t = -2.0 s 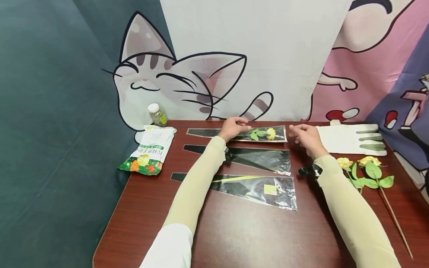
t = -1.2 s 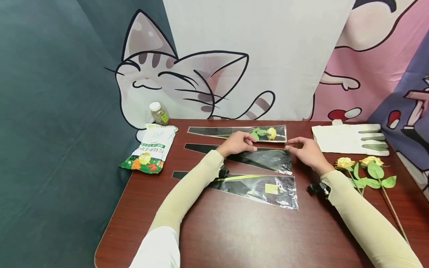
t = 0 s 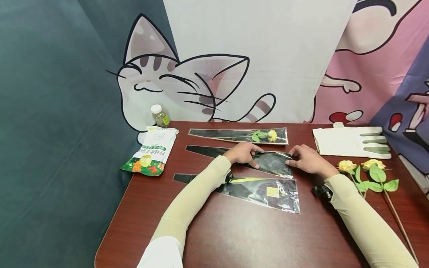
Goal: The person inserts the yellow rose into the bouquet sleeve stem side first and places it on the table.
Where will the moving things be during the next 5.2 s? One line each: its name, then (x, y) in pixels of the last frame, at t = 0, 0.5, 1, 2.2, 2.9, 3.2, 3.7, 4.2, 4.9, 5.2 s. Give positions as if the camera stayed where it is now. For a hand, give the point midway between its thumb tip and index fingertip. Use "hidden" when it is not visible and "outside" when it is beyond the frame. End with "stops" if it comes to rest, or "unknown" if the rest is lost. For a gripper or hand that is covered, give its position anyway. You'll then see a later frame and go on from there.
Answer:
black and clear bouquet sleeve: (247, 161) (247, 160) (246, 159) (239, 157) stops
left hand: (262, 160) (262, 160) (262, 160) (283, 155) stops

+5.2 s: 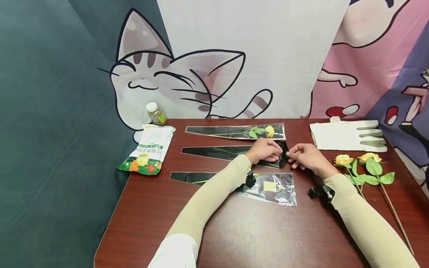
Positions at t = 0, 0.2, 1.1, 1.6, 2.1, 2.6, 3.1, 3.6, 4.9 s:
yellow rose with stem: (358, 188) (358, 188) (358, 188) (358, 188) (358, 188) (358, 197) (358, 198) (348, 187) (326, 146)
right hand: (289, 155) (291, 155) (328, 167) (357, 182) (366, 195) (361, 200) (359, 202) (347, 193) (322, 149)

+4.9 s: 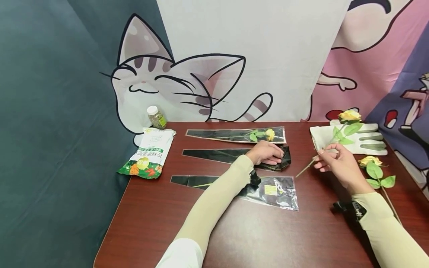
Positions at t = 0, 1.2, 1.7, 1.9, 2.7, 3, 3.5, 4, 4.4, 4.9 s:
yellow rose with stem: (326, 150) (320, 141) (321, 143) (321, 143) (317, 143) (310, 143) (303, 146) (297, 145) (297, 148) (295, 150)
left hand: (284, 155) (288, 155) (291, 155) (291, 154) (291, 151) (292, 149) stops
right hand: (322, 152) (318, 138) (320, 141) (319, 141) (315, 143) (308, 144) (298, 148) (292, 147) (299, 143) (298, 145)

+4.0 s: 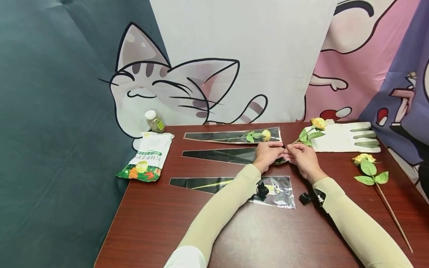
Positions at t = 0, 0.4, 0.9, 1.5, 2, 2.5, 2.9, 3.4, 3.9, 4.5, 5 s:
yellow rose with stem: (292, 144) (292, 147) (290, 149) (290, 148) (291, 149) (292, 147) (287, 148) (287, 149) (286, 149) (281, 150) (276, 151)
right hand: (288, 146) (294, 143) (293, 145) (294, 145) (295, 146) (296, 145) (290, 145) (297, 142) (301, 144) (295, 145) (290, 147)

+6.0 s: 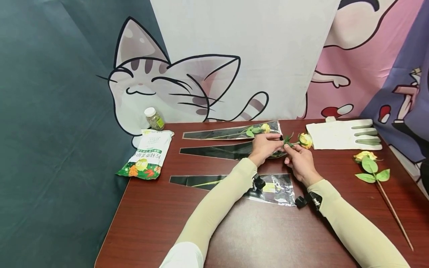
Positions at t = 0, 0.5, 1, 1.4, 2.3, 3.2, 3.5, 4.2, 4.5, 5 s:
yellow rose with stem: (274, 149) (273, 149) (272, 149) (272, 149) (266, 151) (257, 151) (256, 151) (254, 152) (252, 152) (248, 152)
right hand: (286, 146) (292, 145) (299, 141) (303, 142) (297, 145) (287, 147) (285, 147) (285, 147) (282, 149) (278, 149)

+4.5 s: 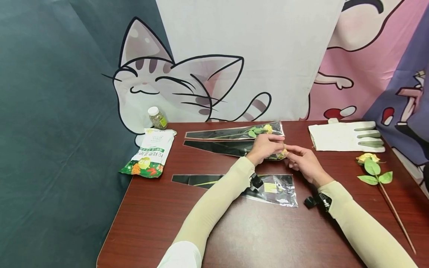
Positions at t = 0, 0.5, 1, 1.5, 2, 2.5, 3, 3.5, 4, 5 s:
left hand: (287, 143) (287, 144) (287, 144) (284, 142) (265, 141) (247, 147) (244, 151) (243, 150) (242, 151) (238, 150)
right hand: (284, 150) (280, 150) (280, 150) (284, 150) (286, 145) (283, 144) (285, 145) (283, 153) (286, 154) (296, 153)

